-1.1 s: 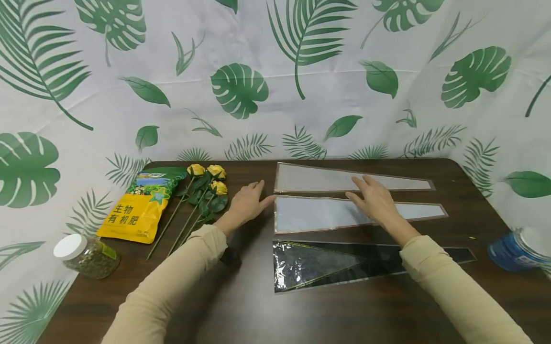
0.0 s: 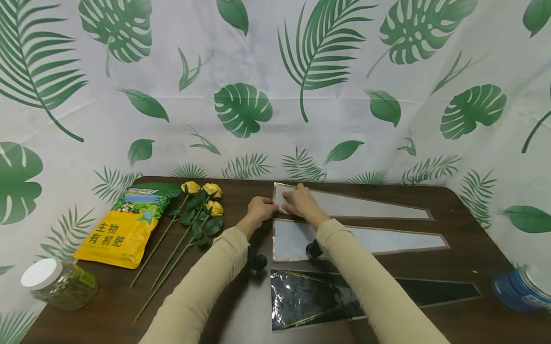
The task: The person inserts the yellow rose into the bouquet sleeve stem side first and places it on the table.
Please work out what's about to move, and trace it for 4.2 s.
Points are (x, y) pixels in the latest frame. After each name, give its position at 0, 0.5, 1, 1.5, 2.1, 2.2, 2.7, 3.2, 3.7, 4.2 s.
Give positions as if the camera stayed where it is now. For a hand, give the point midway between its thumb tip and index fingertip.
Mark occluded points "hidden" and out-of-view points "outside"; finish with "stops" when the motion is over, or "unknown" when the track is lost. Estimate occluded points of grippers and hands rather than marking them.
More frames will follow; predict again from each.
pale pink bouquet sleeve: (344, 205) (351, 208) (352, 210) (353, 211) (357, 210) (357, 211) (357, 211) (356, 211) stops
yellow rose: (194, 238) (194, 238) (194, 238) (194, 238) (194, 238) (194, 238) (193, 241) (202, 241) (238, 185) (238, 167)
left hand: (278, 204) (283, 202) (288, 197) (281, 202) (203, 228) (195, 232) (191, 241) (205, 240) (238, 182) (243, 165)
right hand: (285, 199) (291, 196) (293, 193) (304, 195) stops

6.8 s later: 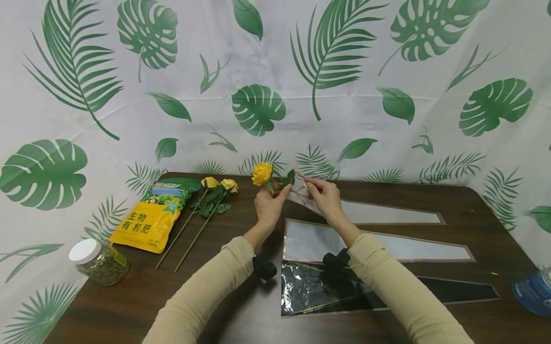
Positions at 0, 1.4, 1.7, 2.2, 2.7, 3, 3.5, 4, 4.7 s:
pale pink bouquet sleeve: (360, 212) (355, 202) stops
yellow rose: (292, 189) (299, 195) (301, 196) stops
left hand: (289, 188) (289, 190) (289, 200) (289, 199) (274, 186) (281, 187) (282, 187) (285, 188) (302, 196)

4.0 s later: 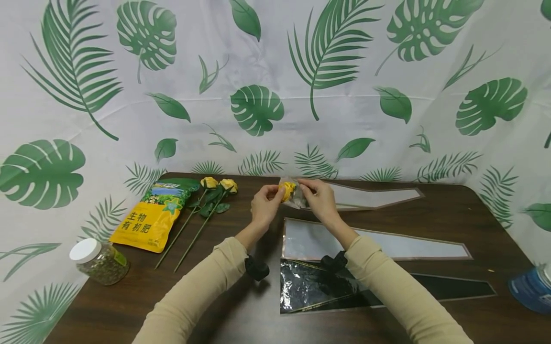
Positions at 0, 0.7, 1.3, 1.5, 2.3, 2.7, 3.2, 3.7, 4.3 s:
pale pink bouquet sleeve: (350, 198) (352, 198) (353, 201) (356, 210) (355, 207) (355, 204) (357, 203) stops
yellow rose: (303, 195) (303, 196) (320, 202) (323, 207) (328, 206) (332, 205) (336, 204) stops
left hand: (284, 187) (300, 195) (292, 196) (291, 200) (297, 199) (299, 198) (298, 199) (273, 224) (288, 239)
right hand: (302, 182) (302, 183) (332, 194) (346, 204) (346, 204) (350, 202) (352, 203) (341, 206) (310, 239)

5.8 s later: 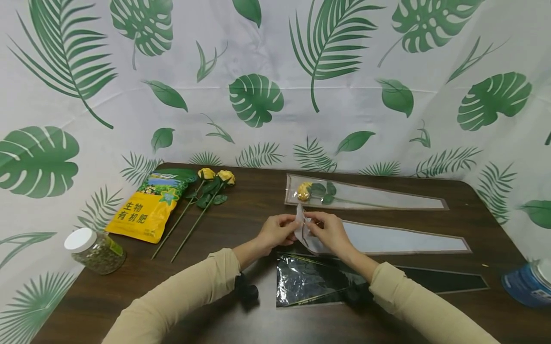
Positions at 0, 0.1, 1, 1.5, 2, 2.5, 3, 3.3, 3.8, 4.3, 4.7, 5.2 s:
yellow rose: (208, 205) (208, 205) (208, 205) (208, 205) (207, 204) (228, 202) (244, 164) (255, 175) (261, 182) (265, 185) (270, 187) (277, 197)
left hand: (303, 223) (299, 222) (294, 220) (271, 207) (205, 212) (231, 206) (252, 170) (264, 177) (270, 185) (277, 189) (287, 193) (283, 192)
right hand: (308, 219) (309, 218) (315, 216) (317, 215) (316, 214) (315, 213) (316, 214) (314, 214) (312, 210) (310, 208) (309, 205) (311, 203)

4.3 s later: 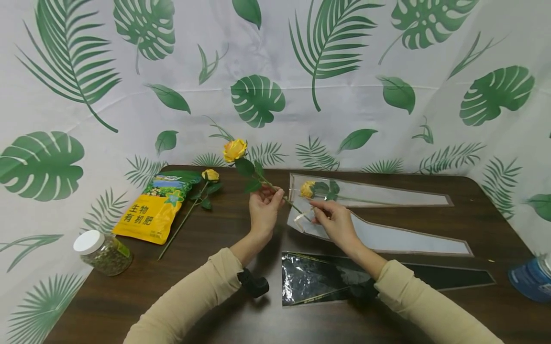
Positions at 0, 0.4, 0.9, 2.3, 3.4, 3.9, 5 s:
pale blue bouquet sleeve: (373, 237) (371, 234) (370, 233) (369, 228) (372, 224) (372, 223) (372, 234)
yellow rose: (269, 184) (273, 186) (281, 196) (306, 212) (321, 216) (323, 217) (336, 232)
left hand: (280, 188) (291, 192) (286, 191) (296, 201) (297, 201) (305, 211) (303, 226)
right hand: (314, 206) (313, 204) (315, 201) (311, 199) (313, 198) (311, 199) (356, 231)

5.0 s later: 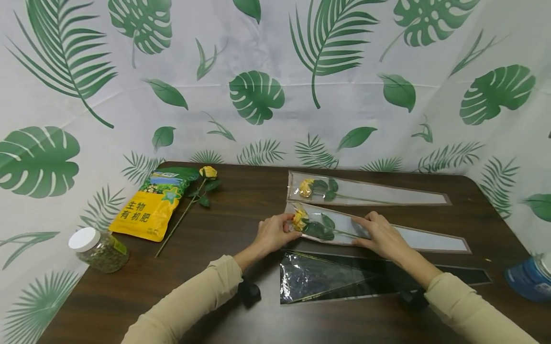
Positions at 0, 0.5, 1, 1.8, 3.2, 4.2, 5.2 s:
black bouquet sleeve: (370, 277) (370, 277) (370, 277) (370, 277) (381, 278) (379, 262) (380, 269)
yellow rose: (334, 230) (339, 229) (345, 230) stops
left hand: (301, 224) (305, 229) (308, 226) (282, 229) (296, 269) (293, 249) (207, 183)
right hand: (354, 230) (358, 229) (361, 227) (365, 224) (305, 260) (315, 244) (311, 245)

